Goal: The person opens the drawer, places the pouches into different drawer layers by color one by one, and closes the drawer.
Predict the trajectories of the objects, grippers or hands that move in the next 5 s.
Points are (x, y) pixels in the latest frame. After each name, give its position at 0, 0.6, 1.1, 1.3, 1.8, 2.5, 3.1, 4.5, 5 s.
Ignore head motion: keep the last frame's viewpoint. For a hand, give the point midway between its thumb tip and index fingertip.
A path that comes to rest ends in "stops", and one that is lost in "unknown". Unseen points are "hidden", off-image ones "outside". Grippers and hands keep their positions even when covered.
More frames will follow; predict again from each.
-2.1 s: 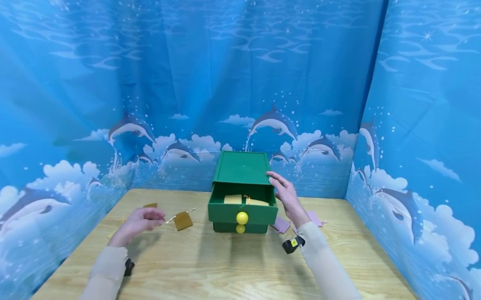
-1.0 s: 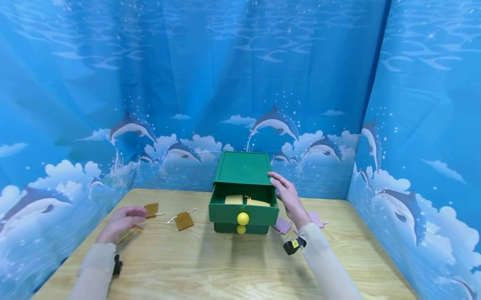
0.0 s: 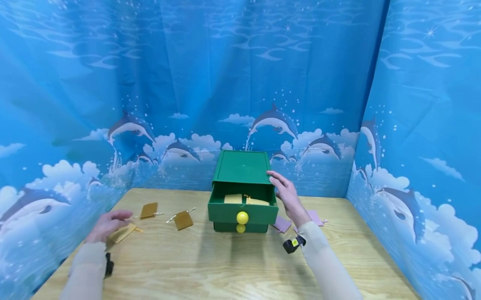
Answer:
pale yellow drawstring pouch: (123, 234) (125, 236) (129, 239) (130, 239) (131, 240) (147, 225) (156, 212) (173, 193) (177, 190)
left hand: (128, 219) (130, 227) (134, 231) (135, 232) (136, 232) (148, 218) (155, 204) (169, 183) (174, 179)

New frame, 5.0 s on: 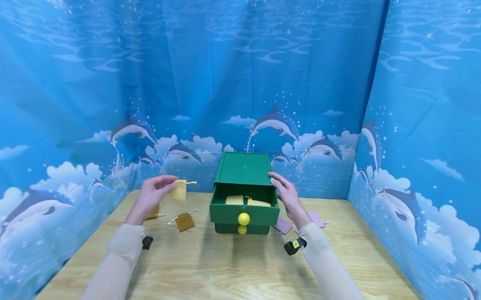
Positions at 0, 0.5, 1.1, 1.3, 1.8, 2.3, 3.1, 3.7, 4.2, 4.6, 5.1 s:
pale yellow drawstring pouch: (179, 191) (184, 188) (194, 183) (198, 182) (212, 184) (222, 182) (229, 195) (230, 200) stops
left hand: (176, 180) (182, 177) (193, 171) (197, 169) (212, 172) (223, 170) (234, 189) (236, 189) (234, 184) (233, 183) (231, 188)

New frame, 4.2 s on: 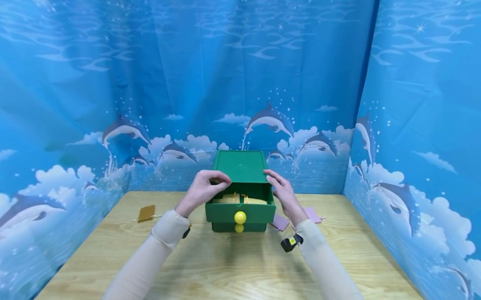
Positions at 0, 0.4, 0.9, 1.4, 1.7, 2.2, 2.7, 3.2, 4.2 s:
left hand: (229, 183) (228, 182) (226, 187) (227, 192) (235, 205) (242, 217) (244, 221) (244, 220) (244, 214)

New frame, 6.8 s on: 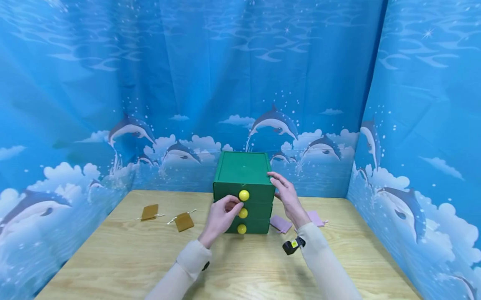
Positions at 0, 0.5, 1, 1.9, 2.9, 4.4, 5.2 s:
green drawer with yellow knob: (243, 212) (243, 212) (243, 212) (243, 218) (243, 221) (243, 227) (243, 229)
left hand: (242, 205) (244, 213) (246, 214) (246, 220) (245, 229) (245, 240) (245, 241)

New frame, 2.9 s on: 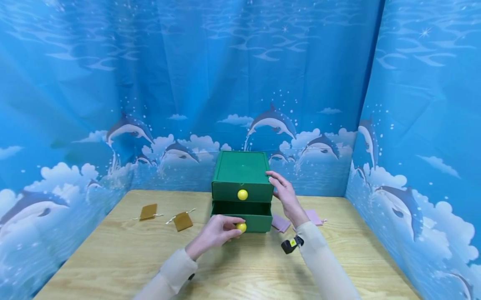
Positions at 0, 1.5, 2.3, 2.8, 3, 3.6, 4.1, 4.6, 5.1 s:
left hand: (243, 228) (244, 239) (244, 240) (239, 233) (234, 224) (214, 206) (200, 198) (194, 199) (189, 209)

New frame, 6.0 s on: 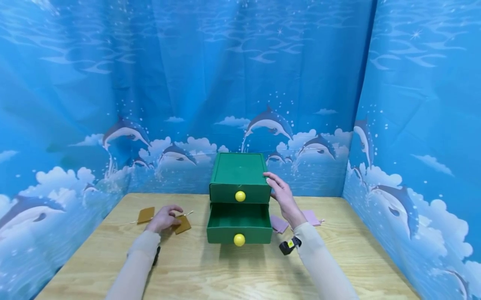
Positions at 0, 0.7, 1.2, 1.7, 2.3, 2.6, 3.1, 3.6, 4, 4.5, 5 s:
brown drawstring pouch: (182, 224) (184, 226) (188, 223) (189, 217) (189, 207) (191, 204) (188, 201) (186, 197) (187, 193) (188, 189) (193, 189)
left hand: (181, 218) (179, 223) (182, 221) (183, 214) (182, 202) (184, 198) (181, 195) (178, 192) (179, 189) (180, 186) (184, 185)

